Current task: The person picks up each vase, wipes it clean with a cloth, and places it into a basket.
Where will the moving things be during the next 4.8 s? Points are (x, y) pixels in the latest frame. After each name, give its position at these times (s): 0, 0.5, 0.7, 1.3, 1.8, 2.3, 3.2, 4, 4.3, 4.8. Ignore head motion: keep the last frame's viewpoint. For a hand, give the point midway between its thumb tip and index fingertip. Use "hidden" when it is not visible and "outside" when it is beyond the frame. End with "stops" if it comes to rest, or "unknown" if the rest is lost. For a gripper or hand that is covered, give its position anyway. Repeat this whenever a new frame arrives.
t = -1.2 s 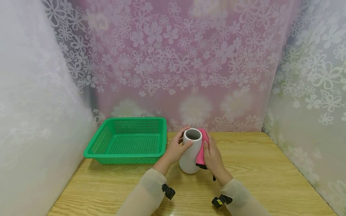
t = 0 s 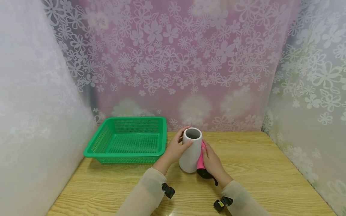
pink cloth with black trim: (202, 160) (202, 162) (202, 163) (203, 164) (205, 164) (207, 160) (210, 148) (209, 139) (205, 138) (202, 139)
right hand: (206, 142) (206, 144) (206, 145) (206, 147) (209, 147) (212, 143) (216, 132) (217, 125) (212, 127) (207, 129)

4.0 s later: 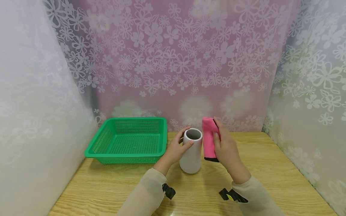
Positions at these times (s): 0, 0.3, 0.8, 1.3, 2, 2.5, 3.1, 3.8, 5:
pink cloth with black trim: (209, 140) (205, 139) (202, 139) (202, 141) (203, 145) (203, 150) (203, 158) (203, 163) (206, 162)
right hand: (217, 125) (212, 127) (207, 129) (208, 129) (208, 131) (207, 136) (206, 141) (205, 146) (209, 146)

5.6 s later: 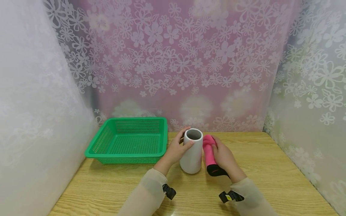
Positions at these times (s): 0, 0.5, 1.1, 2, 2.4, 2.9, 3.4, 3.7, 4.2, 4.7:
pink cloth with black trim: (210, 155) (212, 149) (210, 142) (204, 141) (202, 141) (203, 142) (203, 142) (203, 144) (203, 148) (202, 157)
right hand: (216, 139) (219, 132) (218, 127) (210, 129) (208, 128) (209, 128) (209, 128) (209, 130) (208, 133) (206, 139)

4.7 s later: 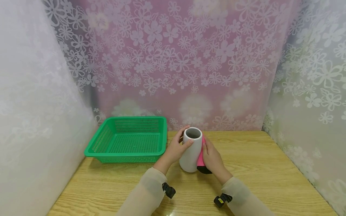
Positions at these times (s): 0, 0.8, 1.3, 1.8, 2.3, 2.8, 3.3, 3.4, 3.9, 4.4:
pink cloth with black trim: (202, 156) (202, 164) (202, 165) (204, 163) (206, 164) (210, 163) (215, 156) (216, 154) (225, 150) (233, 149)
right hand: (205, 138) (206, 146) (205, 147) (206, 147) (207, 148) (209, 148) (214, 141) (216, 138) (223, 134) (229, 133)

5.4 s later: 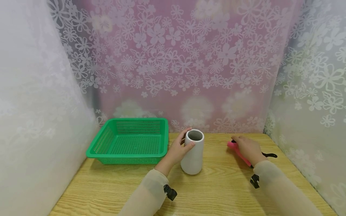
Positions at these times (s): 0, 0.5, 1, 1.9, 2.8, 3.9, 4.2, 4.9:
white ceramic vase: (192, 152) (193, 152) (193, 152) (192, 152) (193, 152) (191, 151) (188, 146) (178, 134)
left hand: (197, 134) (197, 134) (197, 134) (196, 134) (195, 150) (194, 149) (191, 145) (181, 136)
right hand: (236, 141) (233, 145) (235, 149) (233, 149) (233, 150) (233, 152) (233, 152) (233, 149)

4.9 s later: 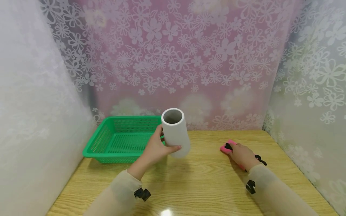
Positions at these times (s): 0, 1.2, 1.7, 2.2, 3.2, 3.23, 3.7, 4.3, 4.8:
white ceramic vase: (176, 133) (152, 124) (142, 124) (137, 123) (129, 119) (129, 119) (130, 123) (130, 128) (130, 128)
left hand: (179, 134) (157, 126) (147, 125) (141, 124) (133, 122) (133, 122) (131, 126) (130, 131) (128, 130)
right hand: (232, 147) (232, 145) (221, 141) (209, 136) (184, 141) (184, 141) (174, 145) (165, 149) (159, 151)

